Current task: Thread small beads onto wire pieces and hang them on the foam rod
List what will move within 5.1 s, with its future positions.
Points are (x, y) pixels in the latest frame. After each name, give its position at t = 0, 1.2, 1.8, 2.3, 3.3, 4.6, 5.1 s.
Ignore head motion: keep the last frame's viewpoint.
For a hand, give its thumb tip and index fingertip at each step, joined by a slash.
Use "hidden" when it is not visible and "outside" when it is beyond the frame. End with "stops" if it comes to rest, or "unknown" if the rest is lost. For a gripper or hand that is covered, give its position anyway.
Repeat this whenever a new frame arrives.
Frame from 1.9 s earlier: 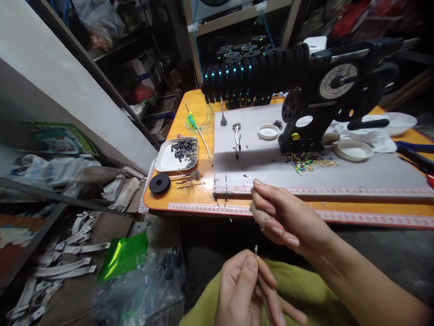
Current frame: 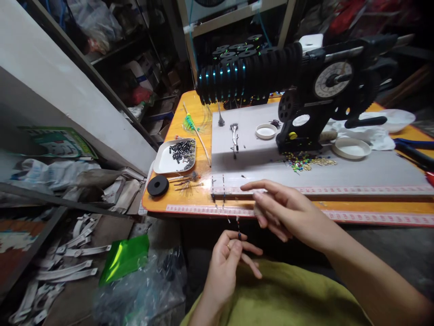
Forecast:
thin line with small beads: (239, 231) (251, 245) (259, 218) (251, 208) (262, 246) (229, 223) (269, 196)
left hand: (239, 237)/(243, 242) (236, 242)/(243, 236) (243, 205)/(253, 216) (250, 208)/(256, 222) (251, 232)/(267, 250) (231, 232)/(229, 223) (242, 205)/(245, 176)
right hand: (253, 195)/(242, 194) (255, 251)/(255, 259) (275, 196)/(257, 187) (246, 170)/(262, 194) (248, 170)/(262, 193) (233, 124)/(234, 131) (271, 144)/(265, 177)

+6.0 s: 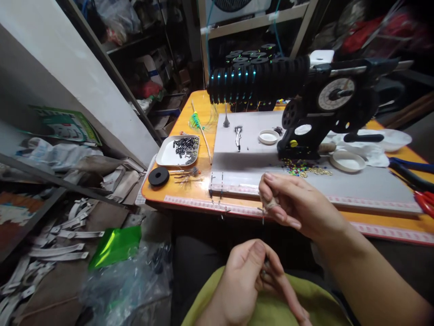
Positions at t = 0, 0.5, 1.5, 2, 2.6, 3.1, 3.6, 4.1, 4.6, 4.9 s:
thin line with small beads: (263, 222) (263, 222) (263, 215) (256, 227) (257, 245) (252, 244) (256, 246) (250, 220) (264, 196) (268, 210)
left hand: (258, 239)/(277, 270) (255, 242)/(280, 275) (253, 212)/(273, 242) (246, 227)/(267, 261) (245, 241)/(270, 273) (244, 246)/(265, 277) (248, 250)/(274, 282) (246, 228)/(244, 209) (260, 197)/(267, 204) (263, 207)/(270, 221)
right hand: (263, 176)/(268, 199) (263, 176)/(267, 199) (265, 170)/(281, 199) (256, 174)/(273, 200) (257, 175)/(271, 200) (258, 176)/(271, 202) (263, 173)/(275, 199) (259, 177)/(251, 187) (268, 175)/(256, 188) (264, 168)/(275, 192)

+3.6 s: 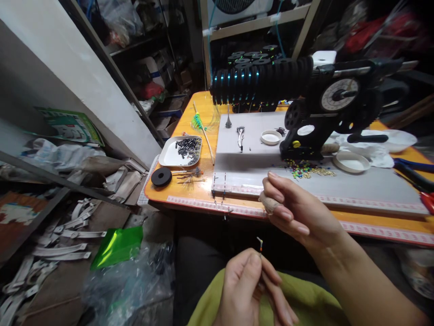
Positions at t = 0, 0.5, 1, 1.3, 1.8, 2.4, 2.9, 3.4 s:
thin line with small beads: (260, 246) (253, 221) (268, 197) (272, 210) (271, 229) (261, 229) (257, 251) (260, 257)
left hand: (252, 250)/(278, 283) (250, 228)/(246, 209) (263, 197)/(271, 204) (267, 207)/(275, 221) (268, 226)/(281, 242) (253, 225)/(264, 229) (255, 254)/(262, 257) (250, 266)/(254, 255)
right hand: (266, 173)/(279, 199) (263, 177)/(254, 187) (272, 175)/(259, 188) (268, 168)/(279, 192) (273, 166)/(283, 190) (271, 185)/(262, 199) (257, 234)/(255, 237) (261, 230)/(258, 241)

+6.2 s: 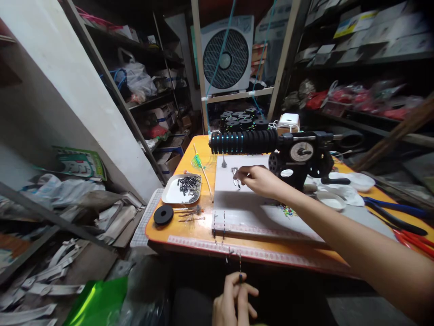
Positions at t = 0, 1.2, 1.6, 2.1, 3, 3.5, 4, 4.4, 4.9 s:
thin line with small beads: (240, 267) (260, 234) (265, 247) (254, 226) (254, 236) (262, 253) (257, 255) (264, 257) (266, 201)
left hand: (238, 283)/(240, 276) (254, 230)/(274, 251) (258, 237)/(280, 260) (246, 204)/(258, 199) (249, 235)/(283, 238) (260, 262)/(287, 297) (255, 265)/(285, 290) (263, 271)/(290, 301) (258, 217)/(247, 196)
right hand: (234, 177)/(234, 174) (254, 195)/(253, 207) (255, 194)/(254, 207) (262, 183)/(243, 188) (260, 193)/(252, 202) (254, 193)/(260, 210) (251, 192)/(258, 209) (252, 192)/(259, 209) (258, 191)/(246, 202)

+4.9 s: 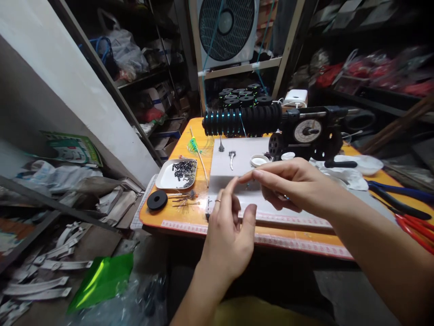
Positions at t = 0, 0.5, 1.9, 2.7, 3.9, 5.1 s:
thin line with small beads: (261, 186) (245, 185) (257, 221) (249, 219) (260, 166) (255, 219)
left hand: (251, 203)/(242, 180) (244, 181)/(260, 191) (250, 213)/(275, 229) (246, 227)/(273, 245) (265, 169)/(262, 152) (259, 202)/(265, 227)
right hand: (252, 175)/(239, 187) (255, 170)/(236, 174) (247, 161)/(260, 184) (247, 162)/(259, 185) (258, 144)/(247, 162) (249, 158)/(262, 174)

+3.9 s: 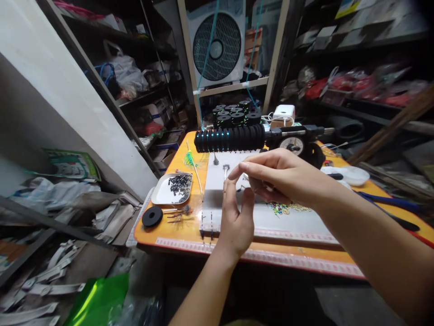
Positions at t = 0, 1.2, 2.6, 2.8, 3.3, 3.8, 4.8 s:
thin line with small beads: (244, 186) (242, 238) (230, 217) (230, 217) (230, 217) hidden hidden
left hand: (249, 188)/(248, 171) (246, 220)/(253, 245) (246, 257)/(267, 260) (213, 208)/(225, 204) (223, 120)/(224, 125) (232, 130)/(230, 128) (229, 129)/(228, 127)
right hand: (239, 168)/(232, 182) (236, 177)/(249, 192) (245, 119)/(250, 135) (245, 119)/(252, 134) (227, 135)/(236, 139) (226, 119)/(226, 115) (226, 127)/(226, 121)

